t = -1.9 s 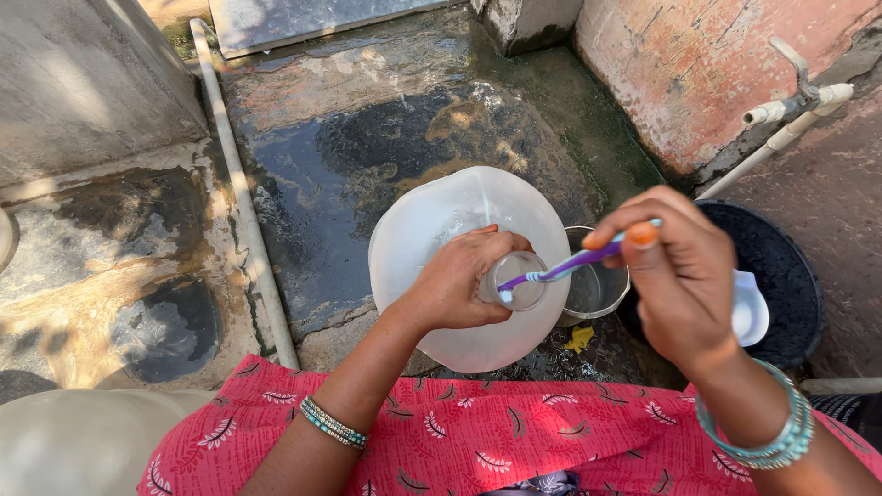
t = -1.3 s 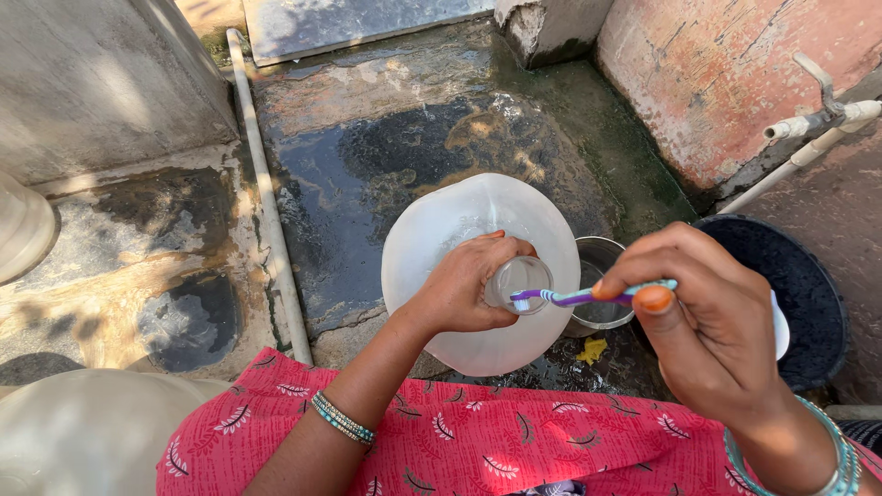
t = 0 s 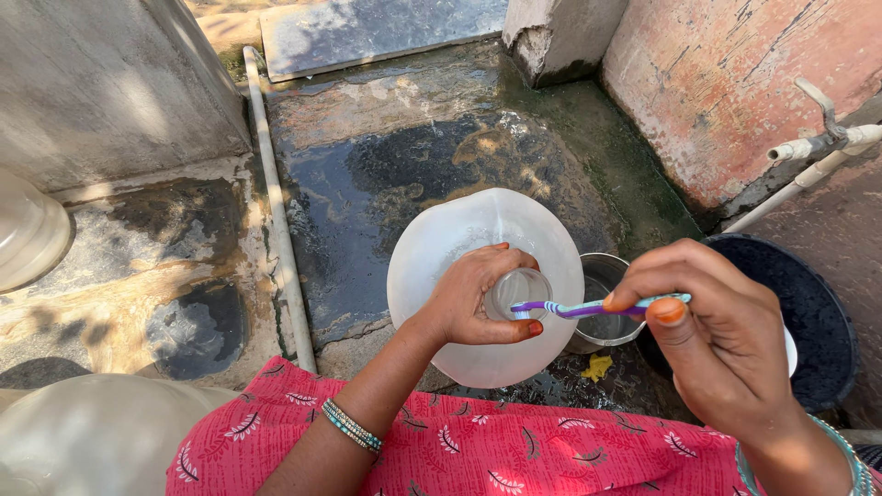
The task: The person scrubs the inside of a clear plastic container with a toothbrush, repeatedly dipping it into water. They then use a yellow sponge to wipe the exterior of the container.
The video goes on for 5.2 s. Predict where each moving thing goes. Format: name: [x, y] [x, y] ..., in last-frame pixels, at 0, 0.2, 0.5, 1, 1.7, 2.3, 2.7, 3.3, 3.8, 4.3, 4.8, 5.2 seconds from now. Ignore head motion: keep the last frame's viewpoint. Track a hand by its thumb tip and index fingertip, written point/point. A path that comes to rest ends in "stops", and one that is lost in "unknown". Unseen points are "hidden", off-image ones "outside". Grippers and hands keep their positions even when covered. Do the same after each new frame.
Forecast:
purple and teal toothbrush: [597, 306] [543, 298] [590, 293] [566, 296] [596, 297] [560, 305] [551, 306] [559, 310] [592, 312] [605, 316] [585, 298] [551, 301]
left hand: [534, 333]/[534, 275] [535, 336]/[534, 277] [534, 334]/[533, 277] [548, 349]/[543, 285] [546, 350]/[544, 287] [543, 346]/[541, 283] [554, 339]/[539, 262] [527, 338]/[552, 277] [523, 338]/[547, 278] stops
right hand: [647, 300]/[616, 298] [561, 285]/[552, 286] [640, 272]/[614, 276] [592, 278]/[581, 283] [645, 276]/[619, 284] [579, 300]/[574, 302] [564, 306]/[561, 304] [577, 303]/[567, 299] [633, 304]/[615, 300] [651, 308]/[625, 303] [621, 279]/[605, 282] [565, 287]/[556, 285]

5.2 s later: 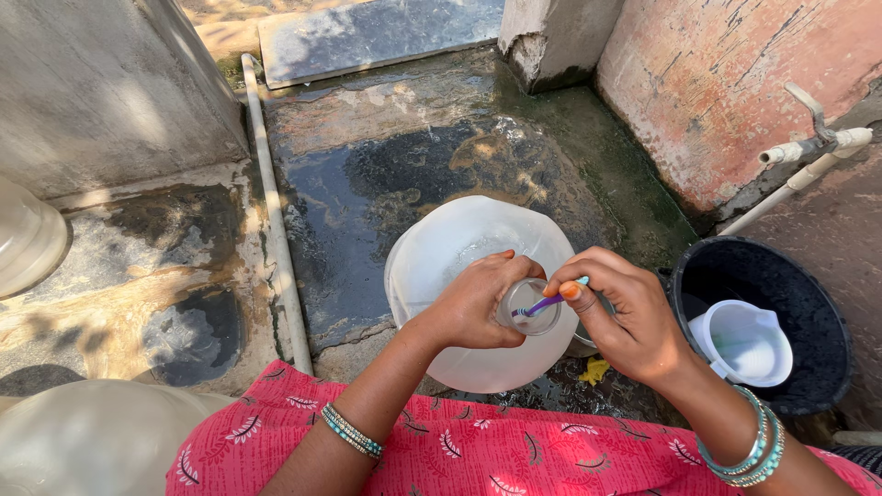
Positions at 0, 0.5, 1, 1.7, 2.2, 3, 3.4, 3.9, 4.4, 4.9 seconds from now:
purple and teal toothbrush: [549, 300] [546, 269] [545, 302] [547, 294] [600, 299] [541, 299] [599, 276] [564, 278] [541, 289] [537, 290]
left hand: [520, 339]/[540, 281] [520, 315]/[516, 251] [516, 336]/[534, 272] [518, 335]/[537, 277] [515, 328]/[528, 269] [512, 330]/[527, 272] [514, 333]/[532, 275] [510, 329]/[527, 269] stops
right hand: [561, 286]/[553, 285] [573, 274]/[559, 259] [560, 294]/[554, 293] [559, 266]/[554, 282] [658, 281]/[626, 289] [549, 285]/[543, 286] [657, 232]/[625, 248] [597, 251]/[578, 260] [563, 279]/[551, 273] [549, 278]/[540, 278]

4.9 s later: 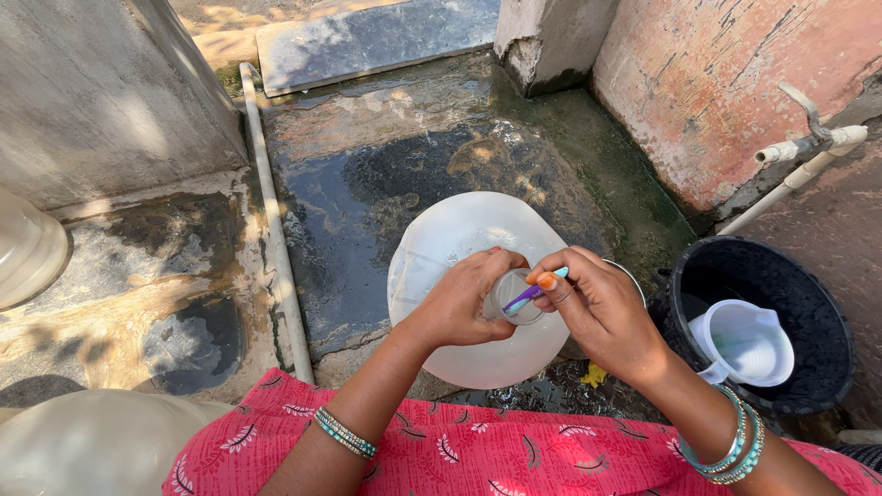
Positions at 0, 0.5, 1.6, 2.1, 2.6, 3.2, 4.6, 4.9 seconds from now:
purple and teal toothbrush: [532, 292] [539, 283] [529, 289] [591, 285] [569, 282] [574, 282] [583, 293] [527, 309]
left hand: [506, 330]/[522, 269] [507, 334]/[524, 273] [507, 338]/[535, 277] [512, 337]/[539, 285] [499, 331]/[538, 282] [494, 335]/[535, 287] [496, 338]/[535, 289] [531, 350]/[533, 289]
right hand: [543, 280]/[535, 280] [550, 275]/[542, 272] [539, 284]/[528, 276] [636, 261]/[615, 262] [603, 263]/[587, 264] [611, 258]/[595, 263] [616, 273]/[602, 272] [529, 310]/[528, 301]

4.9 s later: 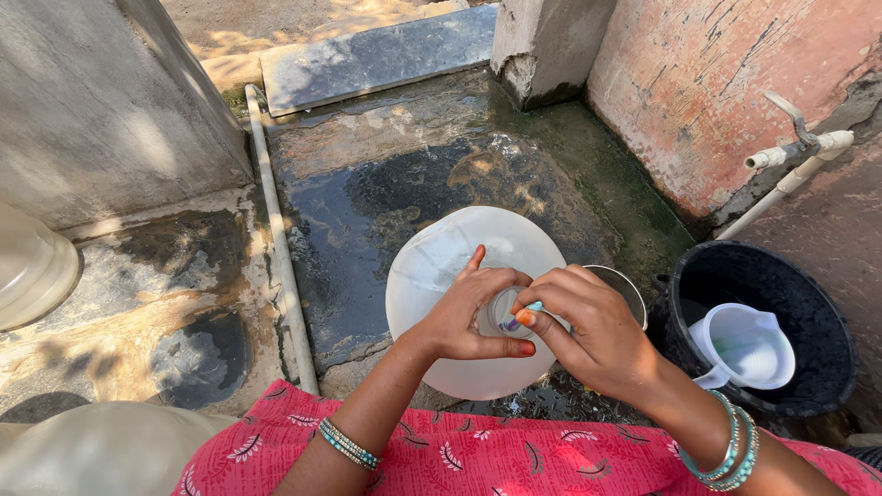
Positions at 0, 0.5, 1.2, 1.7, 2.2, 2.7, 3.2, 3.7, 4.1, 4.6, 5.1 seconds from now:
purple and teal toothbrush: [522, 316] [524, 308] [532, 297] [527, 324] [538, 306] [544, 286] [552, 293] [533, 283] [523, 291] [520, 284] [517, 284]
left hand: [528, 356]/[529, 295] [534, 366]/[533, 288] [509, 346]/[528, 287] [520, 354]/[540, 306] [522, 357]/[548, 294] [521, 343]/[535, 282] [540, 351]/[532, 285] [539, 300]/[534, 287] [535, 303]/[532, 293] [529, 295]/[531, 287] [527, 297]/[528, 291]
right hand: [524, 316]/[523, 307] [529, 304]/[526, 293] [543, 282]/[534, 287] [533, 346]/[533, 332] [542, 287]/[545, 290] [561, 266]/[547, 278] [579, 273]/[570, 276] [546, 293]/[548, 249] [551, 443]/[577, 387] [579, 401]/[609, 342] outside/[552, 456]

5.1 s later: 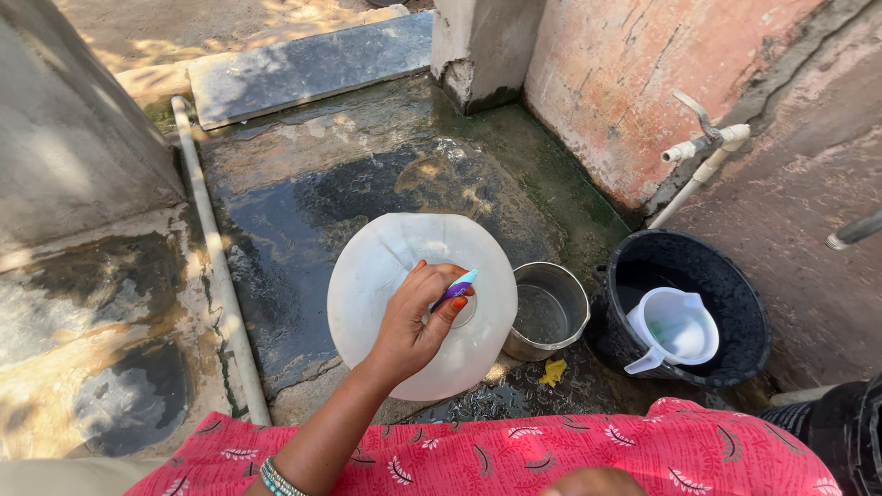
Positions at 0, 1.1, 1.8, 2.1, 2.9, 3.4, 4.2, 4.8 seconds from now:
purple and teal toothbrush: [453, 289] [510, 279] [469, 290] [460, 301] [466, 304] [475, 294] [464, 311] [467, 313]
left hand: [464, 301]/[465, 295] [486, 338]/[470, 281] [469, 322]/[461, 276] [468, 331]/[462, 281] [479, 343]/[469, 279] [479, 344]/[470, 279] [478, 347]/[470, 284] [477, 326]/[456, 268]
right hand: outside/[475, 457] [550, 236]/[529, 245] [478, 273]/[474, 275] [464, 290]/[461, 286] [469, 287]/[469, 284] [489, 282]/[488, 281] [462, 297]/[466, 292] [467, 300]/[473, 295]

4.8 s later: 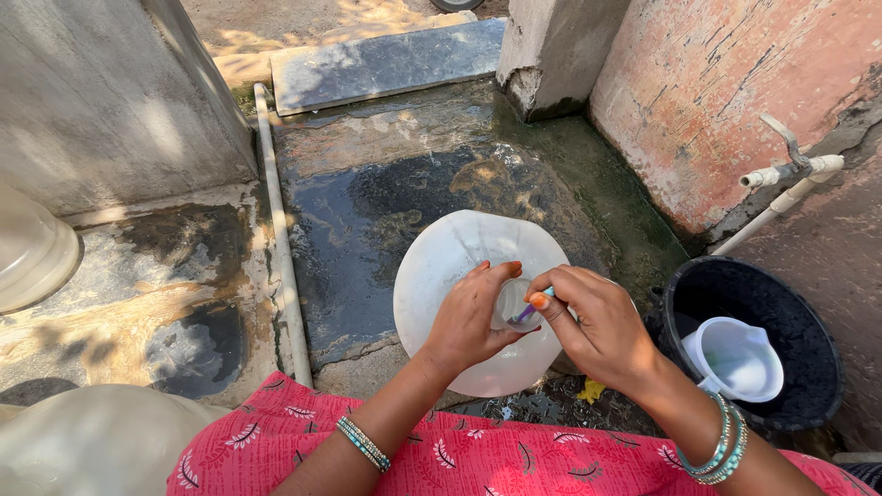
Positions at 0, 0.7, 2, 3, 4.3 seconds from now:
purple and teal toothbrush: [532, 309] [538, 305] [531, 297] [575, 302] [535, 294]
left hand: [532, 326]/[518, 266] [509, 340]/[530, 282] [514, 340]/[520, 286] [510, 337]/[517, 282] [519, 331]/[509, 276]
right hand: [534, 296]/[538, 292] [548, 300]/[546, 295] [541, 283]/[533, 284] [615, 285]/[599, 283] [547, 276]/[536, 279]

